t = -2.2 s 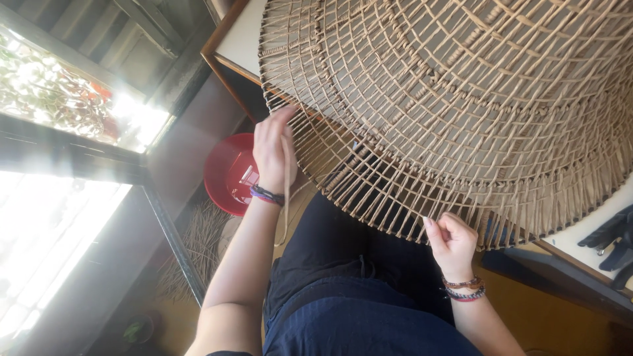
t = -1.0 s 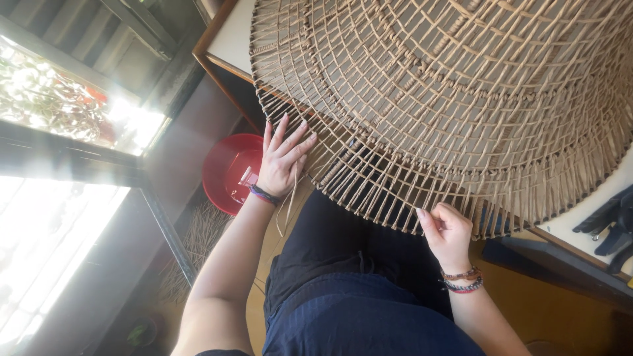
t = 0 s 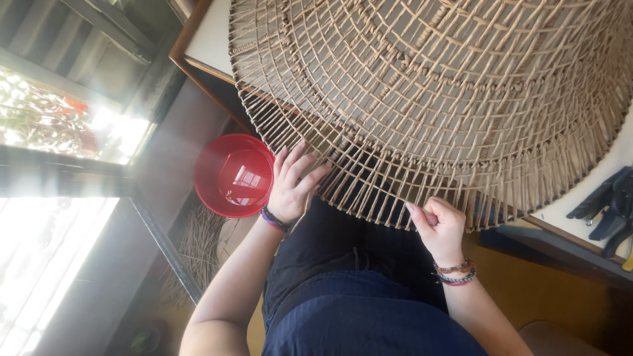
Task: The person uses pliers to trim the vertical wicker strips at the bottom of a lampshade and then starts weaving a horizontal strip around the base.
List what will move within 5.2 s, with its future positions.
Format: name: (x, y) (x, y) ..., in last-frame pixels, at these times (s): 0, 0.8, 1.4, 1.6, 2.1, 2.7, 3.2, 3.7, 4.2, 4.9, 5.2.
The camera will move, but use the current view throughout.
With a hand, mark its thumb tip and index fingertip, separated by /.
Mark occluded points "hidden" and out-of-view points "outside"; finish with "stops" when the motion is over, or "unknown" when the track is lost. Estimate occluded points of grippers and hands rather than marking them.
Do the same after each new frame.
long wicker weaving strip: (307, 203) (307, 227) (326, 226) (322, 229) (278, 209) (276, 210) (318, 225) (304, 224) (303, 208) (292, 184) (285, 183)
long wicker weaving strip: (381, 190) (383, 194) (387, 193) (387, 194) (386, 194) (387, 193) (386, 193) (397, 198) stops
left hand: (318, 187)/(330, 166) (322, 198)/(332, 176) (342, 193)/(354, 176) (340, 198)/(355, 185) (347, 202)/(362, 188) (345, 202)/(358, 185) (333, 187)/(344, 165) (309, 191)/(314, 167) (287, 167)/(279, 142) (292, 126)/(284, 102) (285, 130)/(277, 103)
right hand: (409, 203)/(435, 227) (425, 204)/(407, 226) (416, 205)/(419, 206) (416, 203)/(418, 209) (413, 204)/(426, 223) (414, 204)/(432, 228) (415, 201)/(432, 226) (440, 208)/(442, 214) (431, 226)/(440, 227) (432, 225)/(441, 228) (435, 226)/(445, 231)

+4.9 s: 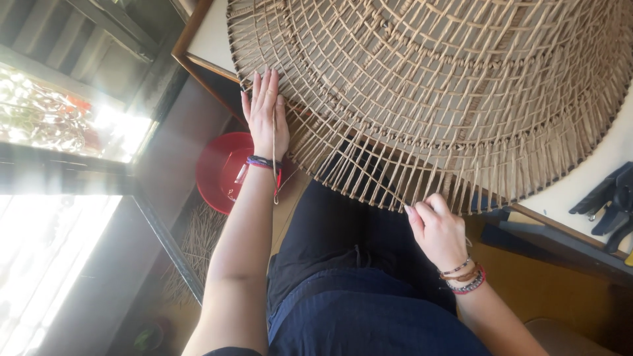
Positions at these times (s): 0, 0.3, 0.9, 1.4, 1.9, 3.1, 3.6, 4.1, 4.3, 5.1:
yellow and black needle-nose pliers: (623, 242) (623, 242) (623, 242) (623, 242) (623, 242) (622, 243) outside (388, 211) (378, 210) (393, 214)
long wicker weaving strip: (274, 153) (267, 152) (272, 134) (298, 178) (386, 203) (526, 234) (359, 182) (270, 151) (272, 144) (332, 155)
long wicker weaving strip: (378, 183) (380, 187) (385, 187) (383, 177) (429, 183) (352, 156) stops
left hand: (280, 95)/(274, 69) (273, 99)/(266, 69) (263, 82)/(268, 65) (319, 146)/(336, 133) (471, 215)/(503, 201) (527, 242)/(533, 259) (351, 186)/(362, 187) (330, 160)/(328, 159) (337, 160)/(333, 159) (332, 156)/(334, 155)
right hand: (407, 209)/(417, 214) (409, 209)/(420, 217) (413, 207)/(422, 218) (408, 201)/(412, 215) (448, 229)/(443, 228) (580, 258)/(631, 263) (609, 258)/(621, 256) (397, 240)/(381, 238) (387, 247)/(367, 240) (407, 243)/(394, 241)

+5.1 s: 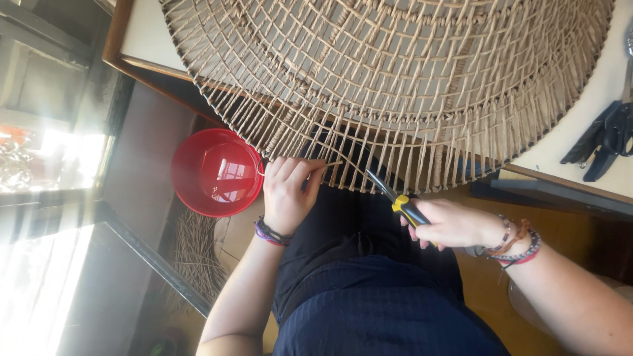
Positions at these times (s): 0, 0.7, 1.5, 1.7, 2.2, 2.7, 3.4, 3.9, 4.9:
yellow and black needle-nose pliers: (401, 204) (384, 212) (384, 209) (381, 216) (383, 224) (383, 204) (418, 199) (394, 211) (447, 209)
long wicker weaving strip: (321, 166) (262, 174) (335, 169) (337, 167) (335, 168) (340, 167) (366, 161) (343, 170) (377, 171)
left hand: (322, 166)/(323, 166) (326, 172)/(323, 174) (336, 167)/(331, 168) (334, 167)/(331, 168) (334, 167)/(330, 169) (335, 168)/(330, 169) (338, 170)/(329, 166) (350, 169)/(342, 174) (336, 173)/(316, 158)
right hand: (424, 231)/(409, 230) (407, 245)/(383, 244) (409, 244)/(382, 242) (406, 246)/(382, 246) (408, 257)/(382, 253) (403, 237)/(375, 233) (428, 231)/(432, 212) (413, 243)/(386, 233) (458, 228)/(462, 218)

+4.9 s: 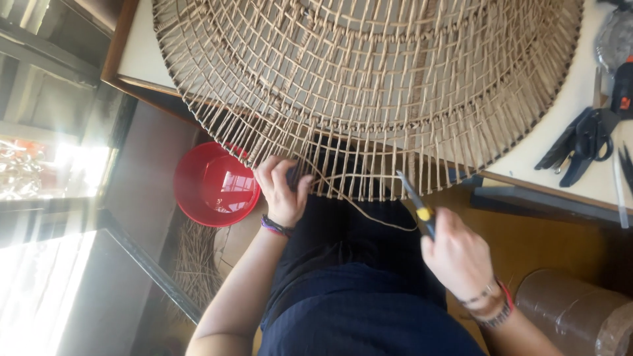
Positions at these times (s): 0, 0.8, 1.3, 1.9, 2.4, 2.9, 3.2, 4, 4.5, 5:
woven wicker lampshade: (368, 84) (368, 84) (368, 84) (368, 84) (368, 84) (368, 84) (368, 84) (359, 71) (349, 78) (367, 85)
yellow and black needle-nose pliers: (423, 213) (379, 206) (426, 221) (398, 202) (469, 219) (423, 202) (431, 204) (475, 175) (404, 217) (366, 221)
long wicker weaving strip: (356, 176) (289, 187) (319, 178) (304, 182) (322, 177) (316, 180) (316, 179) (402, 163) (335, 188) (262, 187)
left hand: (310, 176)/(293, 163) (356, 175)/(345, 180) (400, 203)/(399, 193) (375, 185)/(363, 188) (434, 213)/(441, 178) (395, 172)/(384, 178) (395, 171)/(384, 177) (376, 195)/(404, 160) (306, 186)/(314, 165) (319, 200)/(320, 202)
right hand: (434, 231)/(439, 221) (399, 238)/(368, 223) (432, 243)/(428, 221) (414, 226)/(389, 217) (469, 233)/(465, 222) (443, 228)/(415, 219) (454, 232)/(424, 223) (483, 190)/(484, 170) (414, 234)/(412, 210) (379, 241)/(365, 226)

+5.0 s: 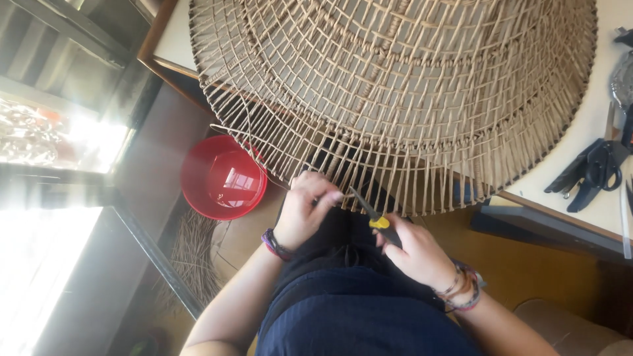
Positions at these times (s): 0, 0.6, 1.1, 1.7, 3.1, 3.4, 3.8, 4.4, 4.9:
yellow and black needle-nose pliers: (379, 222) (359, 212) (398, 223) (377, 208) (458, 235) (433, 230) (419, 213) (451, 228) (435, 209)
long wicker weaving strip: (282, 178) (263, 161) (274, 170) (275, 158) (403, 192) (319, 166) (320, 166) (347, 178) (340, 173)
left hand: (339, 195)/(339, 197) (338, 185)/(324, 175) (362, 188)/(361, 187) (364, 205)/(359, 163) (380, 197)/(399, 177) (397, 189)/(384, 196) (407, 198)/(391, 187) (422, 198)/(413, 200) (423, 195)/(423, 181)
right hand: (390, 244)/(378, 227) (369, 235)/(358, 229) (408, 247)/(397, 223) (381, 233)/(375, 217) (460, 252)/(460, 232) (442, 255)/(419, 234) (427, 238)/(412, 226) (455, 251)/(438, 229) (439, 228)/(431, 218)

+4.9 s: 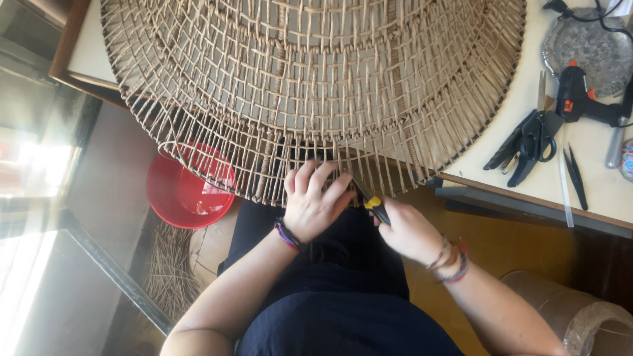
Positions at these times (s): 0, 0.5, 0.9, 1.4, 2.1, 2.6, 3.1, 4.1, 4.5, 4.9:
woven wicker lampshade: (313, 88) (313, 88) (290, 69) (290, 65) (276, 59) (291, 68) (288, 70) (300, 76) (297, 72) (297, 78)
yellow and black needle-nose pliers: (373, 203) (454, 194) (483, 159) (466, 173) (476, 136) (477, 156) stops
long wicker weaving strip: (272, 176) (379, 175) (374, 173) (353, 179) (301, 166) (289, 167) (279, 165) (272, 164) (307, 172) (273, 166)
left hand: (353, 191)/(349, 176) (349, 202)/(348, 171) (278, 199)/(294, 190) (234, 181)/(256, 182) (253, 178)/(242, 153) (273, 179)/(250, 132) (276, 198)/(264, 187) (274, 201)/(253, 194) stops
right hand: (383, 221)/(376, 211) (453, 216)/(453, 198) (472, 172)/(495, 155) (460, 185)/(471, 170) (459, 147)/(495, 143) (322, 181)/(331, 174) (302, 174)/(311, 176) (298, 175)/(313, 177) (359, 186)/(368, 186) (296, 171)/(313, 177)

